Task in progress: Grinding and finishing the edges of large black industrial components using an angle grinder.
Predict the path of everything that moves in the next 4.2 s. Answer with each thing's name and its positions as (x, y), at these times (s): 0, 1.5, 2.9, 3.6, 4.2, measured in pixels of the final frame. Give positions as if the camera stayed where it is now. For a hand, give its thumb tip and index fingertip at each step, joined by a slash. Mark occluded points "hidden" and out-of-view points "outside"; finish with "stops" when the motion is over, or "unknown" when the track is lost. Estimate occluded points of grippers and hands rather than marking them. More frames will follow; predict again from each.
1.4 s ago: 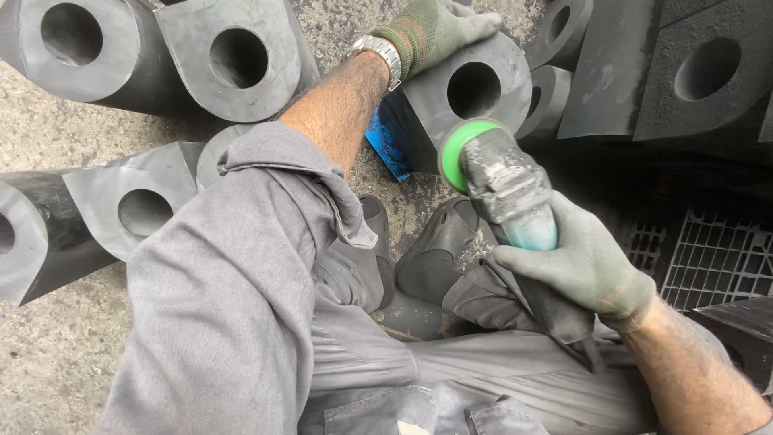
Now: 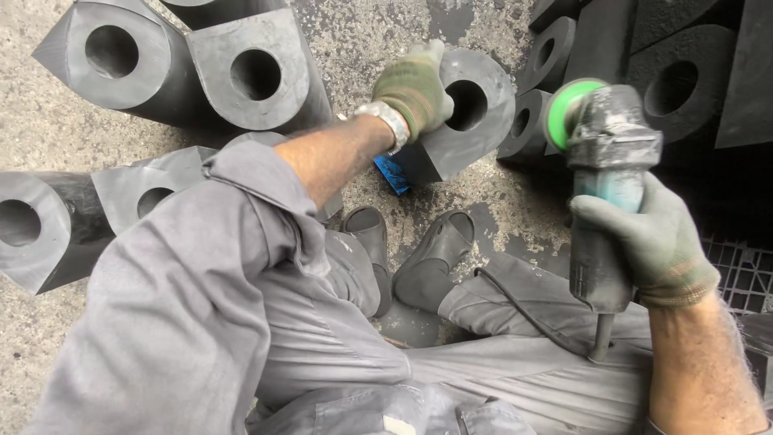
angle grinder with green disc: (604, 193) (572, 189) (574, 210) (515, 219) (563, 198)
left hand: (438, 105)/(434, 74) (488, 45)/(479, 47) (484, 42)/(477, 40) (482, 36)/(474, 38) (473, 42)/(446, 21)
right hand: (581, 201)/(588, 181) (545, 199)/(555, 178) (546, 225)/(558, 200) (488, 243)/(497, 200) (540, 214)/(551, 190)

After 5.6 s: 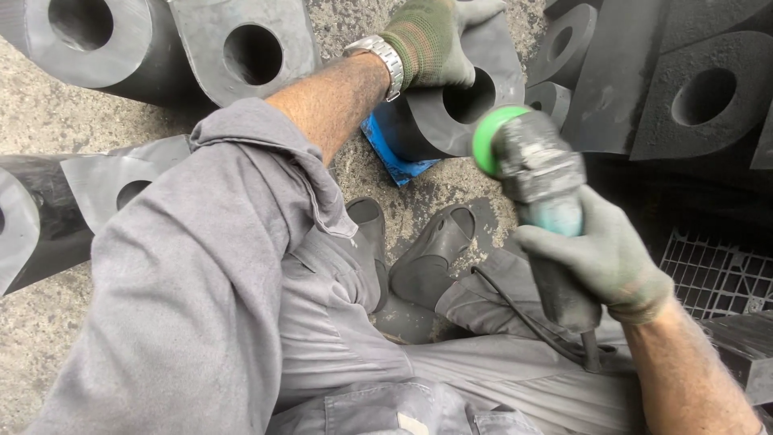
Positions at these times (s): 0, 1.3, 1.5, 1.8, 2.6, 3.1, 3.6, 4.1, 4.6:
angle grinder with green disc: (546, 211) (559, 206) (521, 213) (600, 188) (539, 212) (529, 225) (516, 225) (539, 235) (548, 238)
black D-shaped block with bore: (453, 99) (468, 103) (462, 101) (457, 103) (459, 114) stops
left hand: (470, 79)/outside (497, 9)/(497, 17) (490, 21)/(490, 23) (455, 102)/(431, 37) (481, 54)/(456, 51) (479, 51)/(458, 50) (484, 48)/(467, 47) (485, 48)/(465, 52) (483, 50)/(461, 51)
right hand: (521, 236)/(533, 202) (530, 220)/(541, 190) (497, 239)/(504, 196) (574, 196)/(583, 179) (511, 237)/(520, 199) (501, 251)/(507, 205) (492, 250)/(498, 203) (516, 257)/(522, 218) (526, 261)/(528, 223)

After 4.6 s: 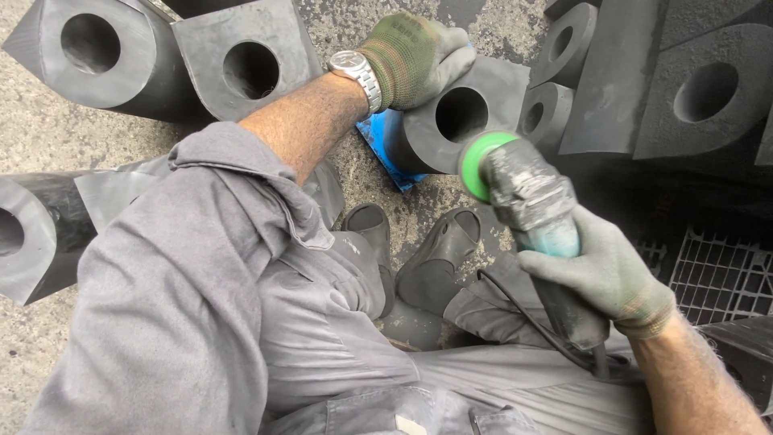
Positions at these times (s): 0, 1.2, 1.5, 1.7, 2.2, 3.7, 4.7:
angle grinder with green disc: (543, 236) (528, 213) (593, 178) (576, 194) (541, 214) (562, 218) (559, 188)
black D-shaped block with bore: (454, 121) (451, 119) (446, 115) (443, 114) (438, 116) stops
left hand: (472, 56)/(452, 58) (468, 56)/(455, 55) (455, 100)/(395, 23) (432, 103)/(422, 10) (443, 101)/(469, 11) (437, 107)/(481, 16) (477, 41)/(483, 26)
right hand: (523, 259)/(524, 222) (500, 240)/(509, 197) (566, 182)/(572, 169) (551, 209)/(559, 183) (512, 239)/(521, 201) (536, 238)/(546, 212) (532, 207)/(541, 183)

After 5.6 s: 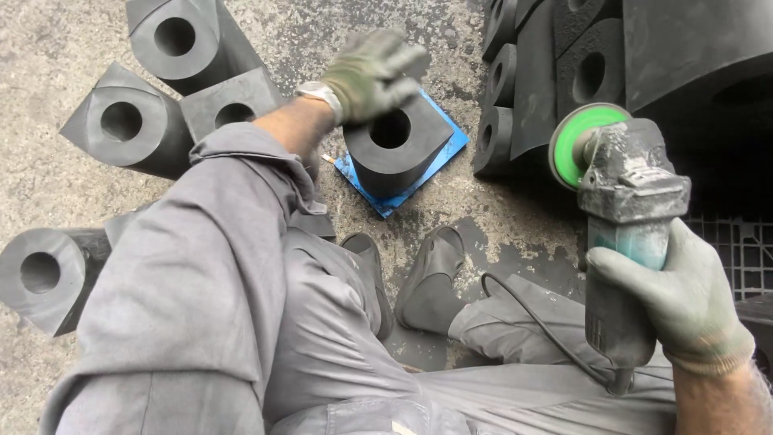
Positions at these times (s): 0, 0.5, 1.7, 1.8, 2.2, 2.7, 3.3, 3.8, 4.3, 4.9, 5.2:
angle grinder with green disc: (628, 236) (617, 361) (410, 242) (381, 221) (325, 199) (343, 190) (378, 184) (441, 167) (466, 169) (519, 236) (677, 328)
black D-shaped block with bore: (394, 143) (403, 151) (392, 180) (390, 181) (392, 185) (388, 183) (390, 186) (378, 186) (383, 185) stops
left hand: (415, 84)/(419, 46) (446, 194)/(409, 172) (351, 205)/(328, 186) (348, 206)/(327, 187) (343, 206)/(327, 196) (344, 207)/(328, 194) (351, 211)/(327, 195) (352, 211)/(323, 191) (351, 211)/(322, 192) (388, 175)/(376, 153) (631, 348)/(623, 301)
right hand: (595, 254)/(607, 230) (603, 371)/(592, 338) (400, 266)/(413, 245) (368, 245)/(384, 226) (314, 224)/(338, 204) (330, 210)/(350, 199) (364, 204)/(382, 193) (427, 177)/(438, 177) (453, 177)/(461, 177) (488, 246)/(490, 230) (646, 318)/(602, 292)

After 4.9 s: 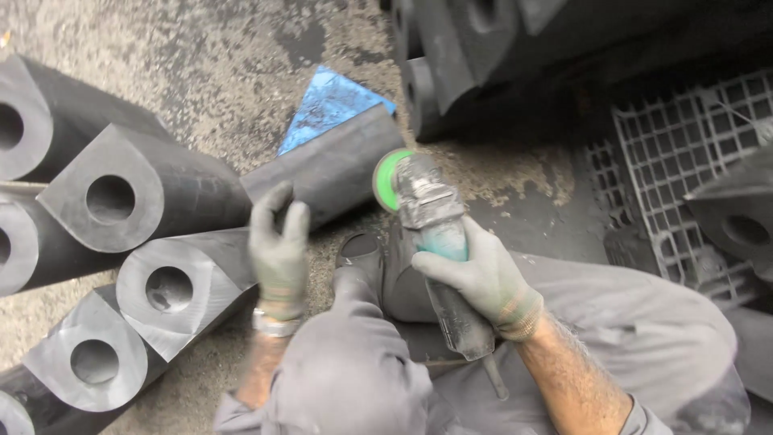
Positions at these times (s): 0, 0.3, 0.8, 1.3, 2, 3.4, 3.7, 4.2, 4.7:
angle grinder with green disc: (440, 248) (734, 378) outside outside outside outside outside (765, 348) (765, 348)
black D-shaped block with bore: (324, 172) (324, 172) (324, 172) (324, 172) (324, 172) (324, 172) (324, 172) (324, 172) (358, 195)
left hand: (302, 208)/(284, 187) (565, 376)/(549, 317) (588, 413)/(578, 364) (640, 418)/(563, 347) outside/(716, 393) (447, 384)/(455, 326) (485, 402)/(489, 316) (313, 243)/(270, 228) (319, 230)/(293, 224)
right hand: (419, 259)/(428, 229) (609, 294)/(562, 267) (690, 323)/(640, 286) (724, 363)/(668, 304) (671, 190)/(648, 181) (640, 198)/(679, 218) (642, 201)/(681, 223) (605, 178)/(635, 179) (408, 195)/(415, 174)

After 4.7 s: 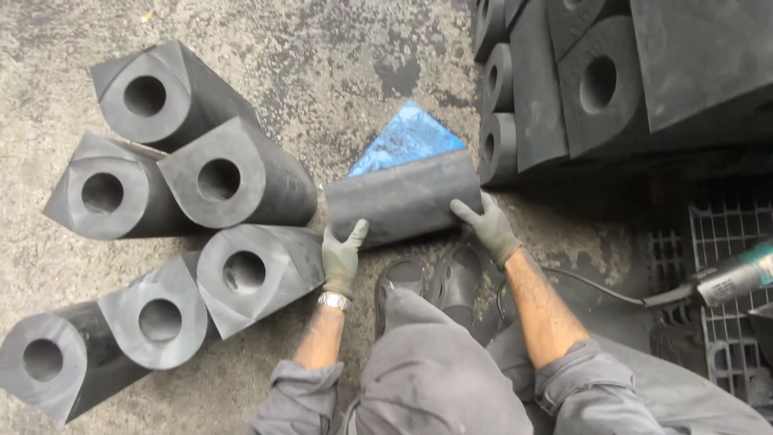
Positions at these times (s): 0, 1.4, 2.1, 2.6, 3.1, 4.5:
black D-shaped block with bore: (405, 199) outside hidden hidden hidden hidden
left hand: (363, 222)/(338, 215) outside outside outside (463, 24)/(447, 23) (638, 253)/(623, 228)
right hand: (454, 204)/(462, 190) outside outside outside (419, 408)/(433, 379) outside

